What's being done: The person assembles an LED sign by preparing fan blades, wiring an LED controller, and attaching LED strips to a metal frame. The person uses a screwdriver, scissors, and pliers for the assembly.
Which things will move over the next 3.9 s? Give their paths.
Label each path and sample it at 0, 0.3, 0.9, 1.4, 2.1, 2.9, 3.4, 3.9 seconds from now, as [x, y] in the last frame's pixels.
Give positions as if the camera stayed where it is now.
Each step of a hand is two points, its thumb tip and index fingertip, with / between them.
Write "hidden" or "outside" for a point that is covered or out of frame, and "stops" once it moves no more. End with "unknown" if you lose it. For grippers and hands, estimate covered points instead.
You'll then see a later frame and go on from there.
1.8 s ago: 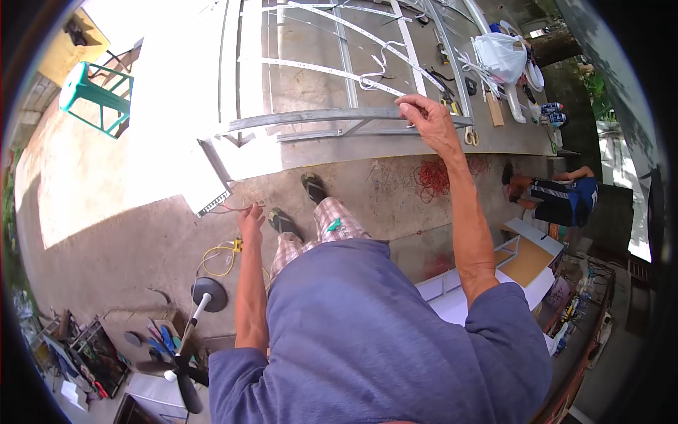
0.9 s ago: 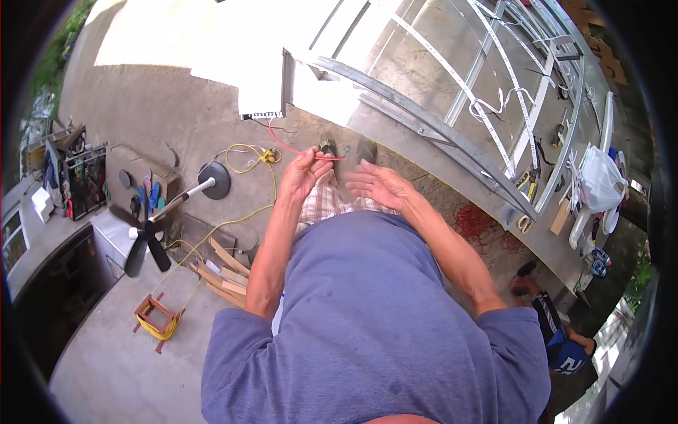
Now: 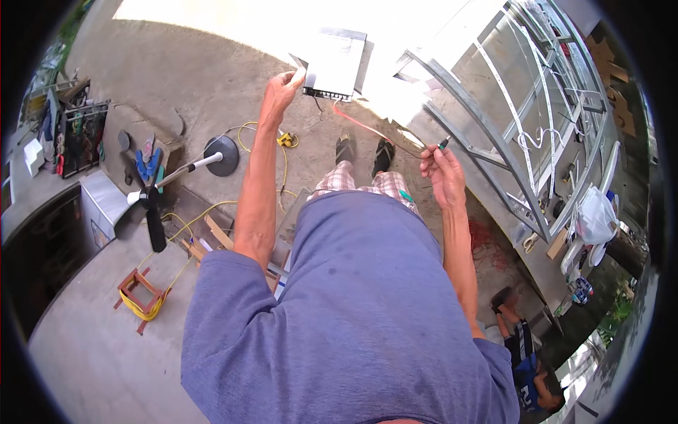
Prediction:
silver and black LED power supply: [335, 64] [343, 64] [363, 78] [360, 93] [428, 137] [455, 115] [457, 107] [457, 107]
red and black lead with alligator clip: [388, 138] [397, 138] [420, 146] [419, 158] [440, 184] [452, 167] [463, 160] [476, 152]
left hand: [302, 73]/[300, 75] [326, 77]/[323, 74] [346, 92]/[345, 90] [345, 114]/[343, 106] [402, 147]/[403, 134] [446, 113]/[428, 116] [459, 162]/[456, 151] [478, 154]/[476, 155]
right hand: [439, 152]/[431, 148] [448, 155]/[440, 151] [466, 160]/[458, 156] [459, 165]/[450, 162] [465, 187]/[458, 182] [472, 172]/[464, 168] [465, 167]/[455, 169] [496, 185]/[493, 181]

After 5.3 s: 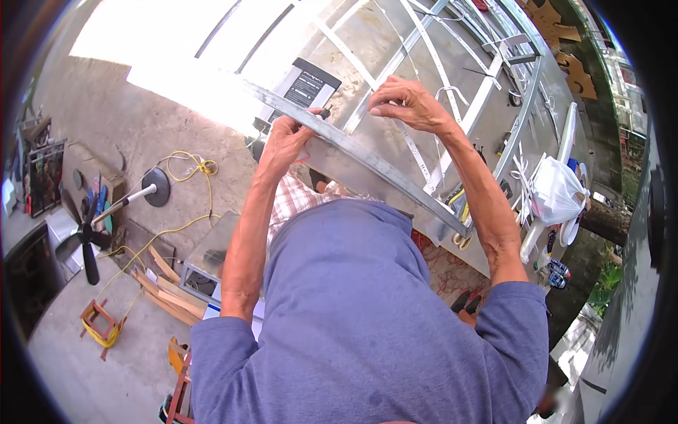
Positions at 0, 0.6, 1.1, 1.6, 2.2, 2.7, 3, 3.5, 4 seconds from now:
red and black lead with alligator clip: [322, 114] [343, 108] [340, 112] [338, 107] [340, 111] [342, 109] stops
white LED strip: [373, 85] [383, 106] [383, 100] [379, 92] [382, 84] stops
left hand: [320, 121]/[322, 115] [340, 108]/[348, 106] [335, 114]/[341, 112] [334, 110]/[338, 106] [337, 116]/[340, 108] [341, 115]/[342, 106] stops
right hand: [374, 116]/[370, 107] [382, 89]/[375, 89] [393, 114]/[376, 107] [374, 107]/[366, 100] [369, 96]/[367, 92] [369, 98]/[364, 90] stops

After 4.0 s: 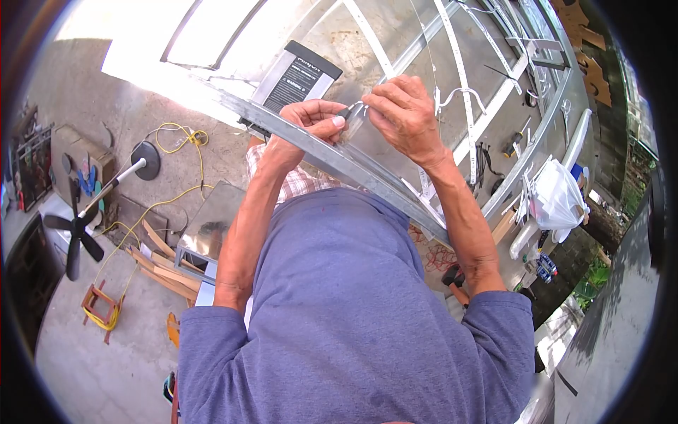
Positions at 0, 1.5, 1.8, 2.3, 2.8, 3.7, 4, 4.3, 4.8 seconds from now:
red and black lead with alligator clip: [345, 112] [347, 105] [349, 103] [350, 103] [348, 104] [337, 108] [317, 131] [311, 170] [311, 170]
white LED strip: [390, 74] [382, 75] [385, 74] [384, 70] [385, 71] [393, 67] [408, 64] [410, 86] [410, 86]
white LED strip: [464, 83] [464, 83] [464, 83] [464, 83] [464, 83] [464, 83] [464, 83] [462, 66] [462, 80]
left hand: [342, 120]/[344, 110] [341, 110]/[342, 105] [343, 108]/[343, 104] [345, 106]/[345, 101] [342, 108]/[345, 101] [334, 113]/[333, 102] [318, 141]/[314, 124] [293, 145]/[289, 136] [330, 154]/[325, 144]
right hand: [372, 110]/[370, 101] [369, 104]/[365, 97] [369, 103]/[364, 96] [373, 106]/[367, 95] [372, 105]/[371, 95] [380, 94]/[379, 81] [407, 83]/[406, 64] [470, 97]/[471, 83] [470, 135]/[465, 125]

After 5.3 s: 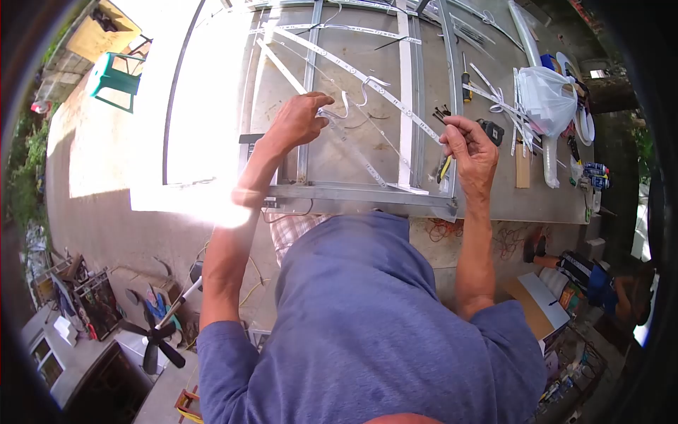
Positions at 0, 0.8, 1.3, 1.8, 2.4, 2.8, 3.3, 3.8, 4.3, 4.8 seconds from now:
cream-handled scissors: hidden [486, 181] [485, 185] [491, 178] [495, 183] [490, 185] [495, 199] [421, 128] [344, 119] [338, 114]
white LED strip: [323, 114] [337, 125] [336, 130] [312, 151] [312, 153] [317, 151] [322, 147] [324, 143] [324, 145] [326, 139]
left hand: [322, 122]/[329, 101] [330, 111]/[329, 108] [331, 116]/[326, 112] [315, 124]/[309, 124] [317, 119]/[311, 121] [316, 118]/[312, 121] [316, 106]/[315, 109] [304, 105]/[305, 108] stops
right hand: [450, 128]/[447, 119] [480, 196]/[484, 191] [486, 199]/[489, 195] [484, 197]/[488, 188] [487, 204]/[491, 194] [491, 201]/[499, 191] [496, 212]/[488, 206] [443, 142]/[422, 155] [356, 121]/[358, 142] [347, 123]/[355, 142]

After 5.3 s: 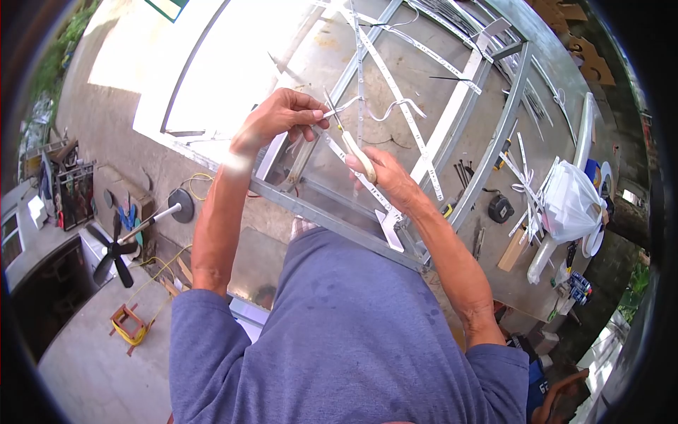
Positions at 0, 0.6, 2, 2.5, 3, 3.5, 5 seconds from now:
cream-handled scissors: [349, 141] [346, 142] [344, 141] [388, 140] [498, 241] [470, 235] [470, 235]
white LED strip: [333, 145] [337, 149] [334, 145] [337, 155] [525, 67] [532, 295] hidden
left hand: [322, 114]/[325, 112] [326, 114]/[324, 118] [327, 110]/[325, 116] [303, 101]/[305, 102] [378, 60]/[385, 44] [500, 317]/[509, 331] [346, 329]/[351, 323]
right hand: [349, 160]/[349, 166] [345, 159]/[349, 164] [342, 157]/[346, 164] [386, 160]/[384, 156] [492, 251]/[491, 253] [479, 401]/[492, 408] outside

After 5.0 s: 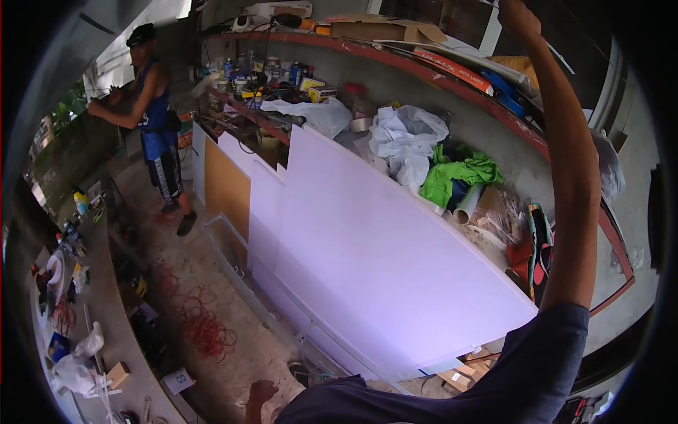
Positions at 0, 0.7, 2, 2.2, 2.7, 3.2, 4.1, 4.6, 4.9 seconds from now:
short white LED strip: hidden hidden outside [97, 421] [110, 420] [115, 413] stops
left hand: [278, 389]/[273, 385] [266, 419]/[262, 419] outside outside outside stops
right hand: [505, 11]/[507, 11] [402, 56]/[412, 59] [74, 361]/[73, 360] [90, 384]/[89, 385] [103, 395]/[102, 396] [82, 411]/[81, 410] unknown

